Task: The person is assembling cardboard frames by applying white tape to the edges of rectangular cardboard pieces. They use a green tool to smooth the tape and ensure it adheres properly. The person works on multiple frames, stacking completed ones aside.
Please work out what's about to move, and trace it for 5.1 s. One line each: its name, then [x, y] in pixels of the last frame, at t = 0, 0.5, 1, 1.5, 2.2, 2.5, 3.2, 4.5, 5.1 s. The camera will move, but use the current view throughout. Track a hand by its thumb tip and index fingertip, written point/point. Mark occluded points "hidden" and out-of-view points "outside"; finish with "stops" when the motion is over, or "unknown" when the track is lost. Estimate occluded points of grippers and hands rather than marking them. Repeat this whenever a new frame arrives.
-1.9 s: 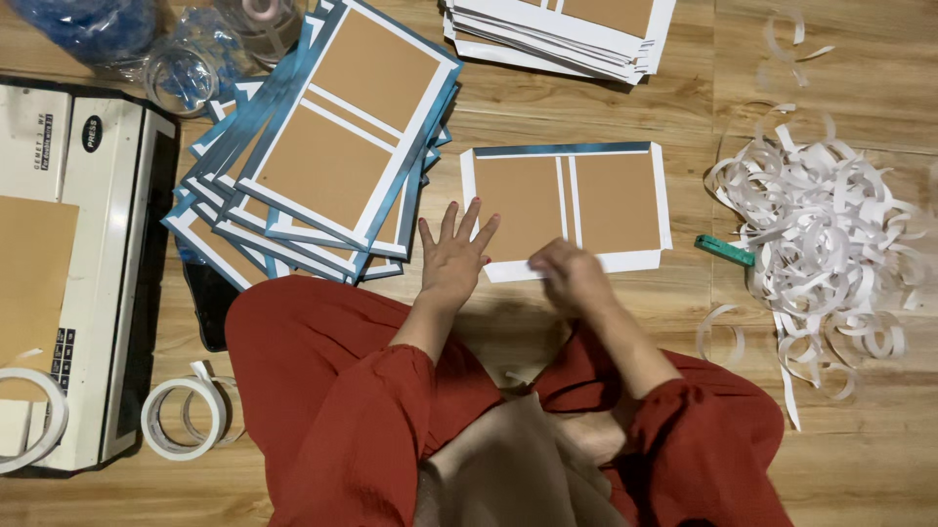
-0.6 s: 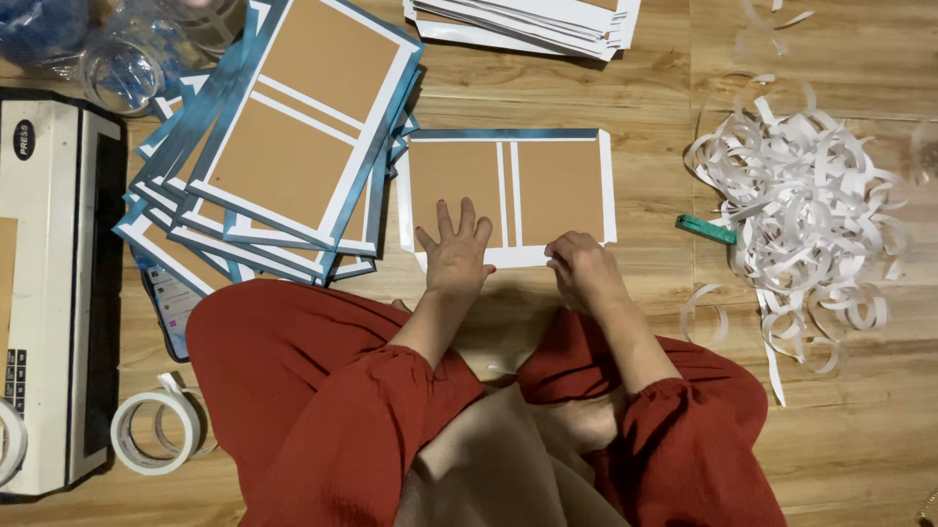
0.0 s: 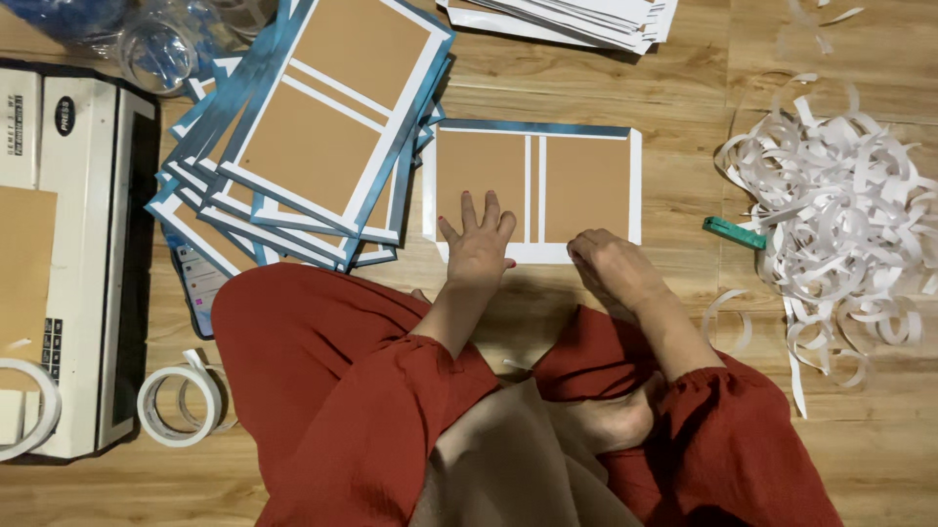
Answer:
left hand: [508, 262]/[501, 224] [510, 266]/[503, 218] [508, 262]/[503, 225] [509, 263]/[503, 225] [509, 263]/[503, 225] [510, 262]/[504, 226] [510, 262]/[504, 226] [521, 281]/[511, 219] [507, 238]/[511, 214]
right hand: [574, 264]/[579, 259] [643, 250]/[644, 247] [574, 268]/[580, 268] [577, 264]/[583, 261] [578, 268]/[583, 265] [578, 267]/[579, 262] [557, 269]/[577, 256] [610, 229]/[618, 243] [560, 280]/[578, 224]

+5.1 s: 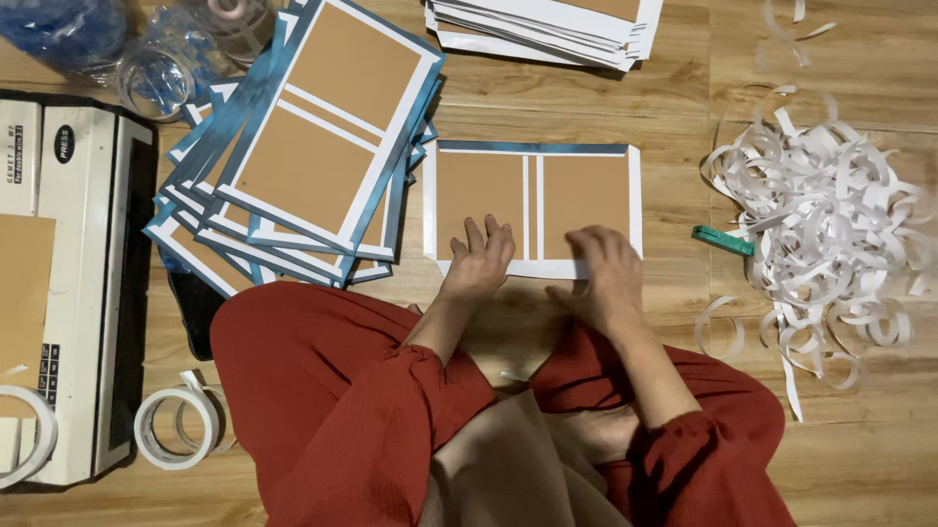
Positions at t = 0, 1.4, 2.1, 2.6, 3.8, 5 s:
green lighter-shaped smoothing tool: [723, 240] [723, 240] [618, 226] [638, 230] [503, 258] [565, 138]
left hand: [501, 250]/[504, 226] [520, 280]/[522, 220] [496, 255]/[499, 210] [485, 253]/[494, 212] [468, 256]/[488, 218] [454, 226]/[454, 181]
right hand: [553, 290]/[570, 235] [553, 286]/[577, 229] [629, 230]/[626, 217] [635, 241]/[649, 235] [504, 268]/[515, 263] [568, 153]/[575, 143]

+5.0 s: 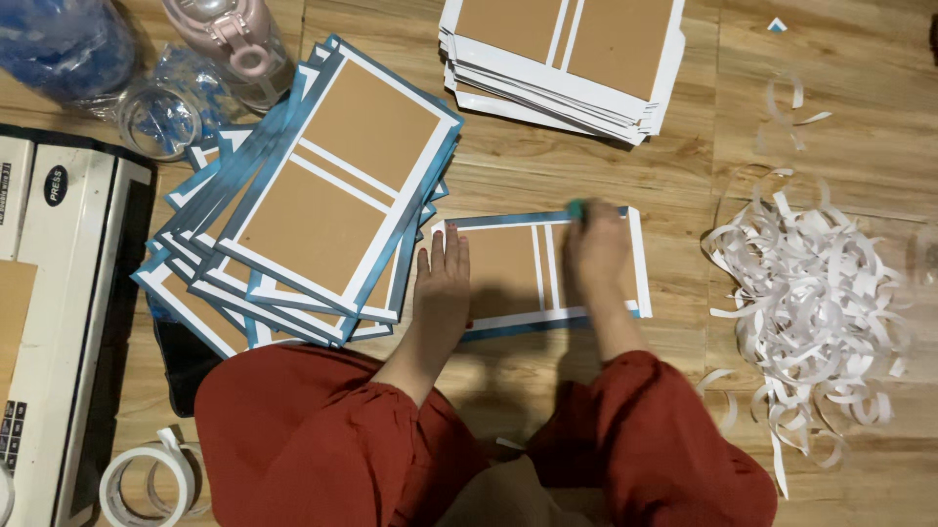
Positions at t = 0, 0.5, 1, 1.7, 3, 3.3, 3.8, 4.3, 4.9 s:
cardboard frame with blue and white edges: [544, 271] [544, 267] [542, 269] [541, 281] [528, 251] [529, 255] [529, 254] [527, 253] [519, 245]
green lighter-shaped smoothing tool: [577, 211] [580, 206] [449, 230] [674, 379] stops
white tape backing strip: hidden hidden hidden hidden [560, 345] [563, 349] [564, 346] [636, 322] hidden
left hand: [459, 284]/[462, 241] [456, 278]/[463, 237] [459, 307]/[463, 263] [470, 304]/[469, 233] [502, 338]/[503, 284] [503, 339]/[504, 285] [503, 341]/[503, 286] [500, 338]/[501, 282] [505, 371]/[507, 302]
right hand: [576, 220]/[584, 211] [578, 218]/[585, 209] [457, 244]/[455, 231] [572, 336]/[561, 335] [517, 360]/[522, 360] [519, 367]/[525, 366] [519, 365]/[525, 363] [689, 313]/[701, 311] [561, 316]/[581, 326]

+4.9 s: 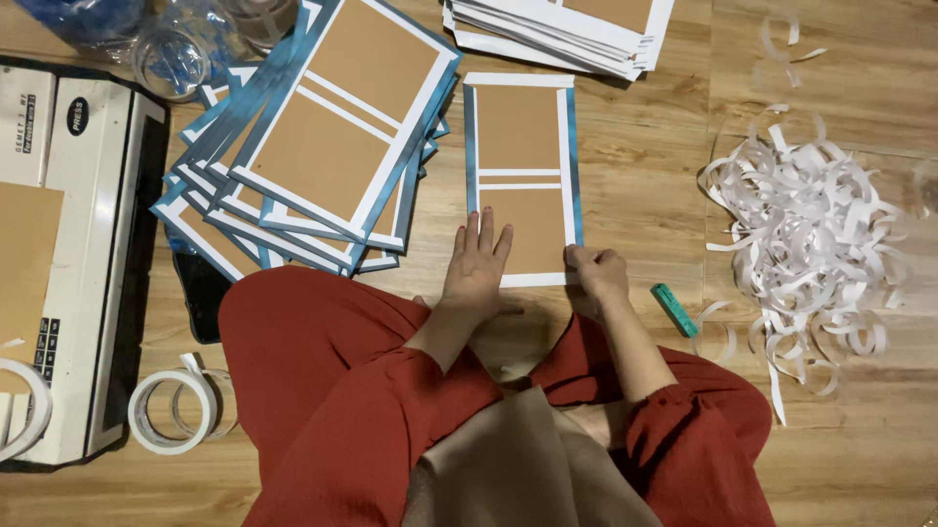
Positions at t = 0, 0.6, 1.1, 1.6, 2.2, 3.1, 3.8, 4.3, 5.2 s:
cardboard frame with blue and white edges: [520, 179] [520, 173] [518, 170] [519, 172] [518, 172] [520, 174] [547, 231] [540, 158] [526, 166]
green lighter-shaped smoothing tool: [674, 310] [674, 310] [674, 310] [650, 299] [572, 255] [570, 254] [691, 249] stops
left hand: [510, 296]/[510, 229] [498, 250]/[509, 229] [517, 247]/[509, 226] [492, 259]/[505, 228] [481, 250]/[502, 225] [473, 245]/[503, 227] [519, 231]/[519, 203] [560, 184]/[587, 144] [460, 239]/[481, 229]
right hand: [563, 251]/[584, 264] [547, 282]/[565, 235] [552, 250]/[573, 231] [642, 302]/[656, 289] [569, 264]/[579, 255] [566, 262]/[578, 256] [580, 266]/[608, 227] [617, 222]/[627, 204] [479, 258]/[478, 258]

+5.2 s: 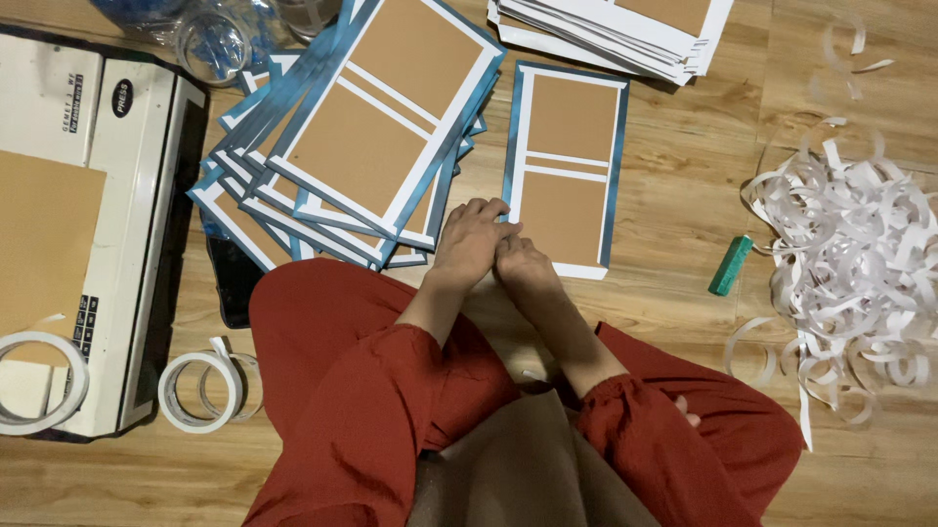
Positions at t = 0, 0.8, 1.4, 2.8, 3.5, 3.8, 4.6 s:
right hand: [509, 259]/[509, 259] [509, 264]/[511, 268] [519, 269]/[523, 272] [532, 282]/[538, 279] [527, 280]/[532, 279] [516, 278]/[522, 273] [520, 278]/[524, 276]

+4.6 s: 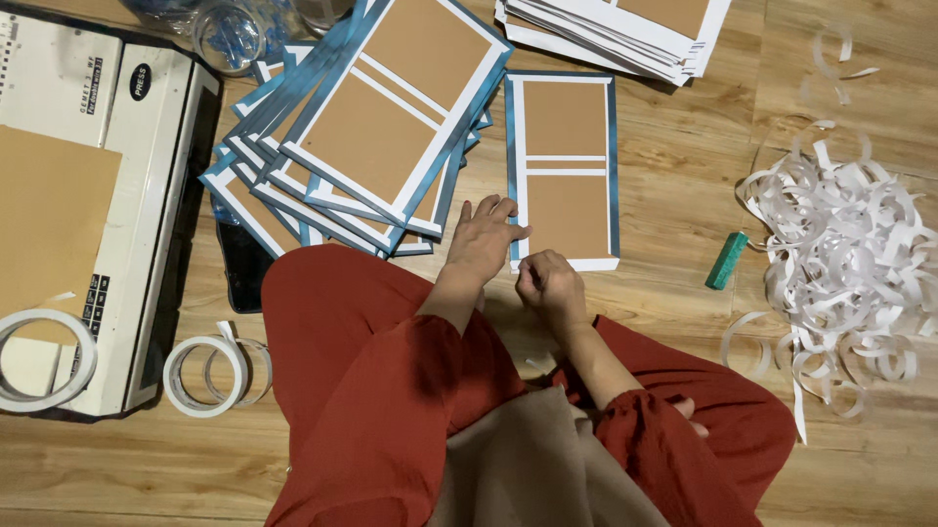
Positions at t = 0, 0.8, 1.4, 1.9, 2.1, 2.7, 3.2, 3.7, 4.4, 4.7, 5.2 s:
cardboard frame with blue and white edges: [563, 167] [563, 167] [565, 167] [556, 157] [556, 154] [556, 147] [559, 146] [562, 148] [556, 153] stops
white tape backing strip: [575, 265] [802, 238] hidden hidden hidden hidden hidden hidden hidden hidden hidden
left hand: [495, 244]/[526, 236] [504, 239]/[530, 238] [528, 281]/[533, 246] [532, 258]/[534, 219] [529, 237]/[531, 218] [530, 246]/[536, 212] [538, 226]/[538, 210] [480, 231]/[491, 231] [489, 251]/[495, 240] [498, 251]/[500, 250] [505, 250]/[504, 250]
right hand: [522, 269]/[525, 268] [845, 260]/[851, 264] [638, 250]/[643, 244] [602, 255]/[610, 248] [584, 279]/[609, 234] [586, 237]/[595, 222] [586, 223]/[584, 207] [529, 281]/[557, 226] [507, 251]/[516, 241] stops

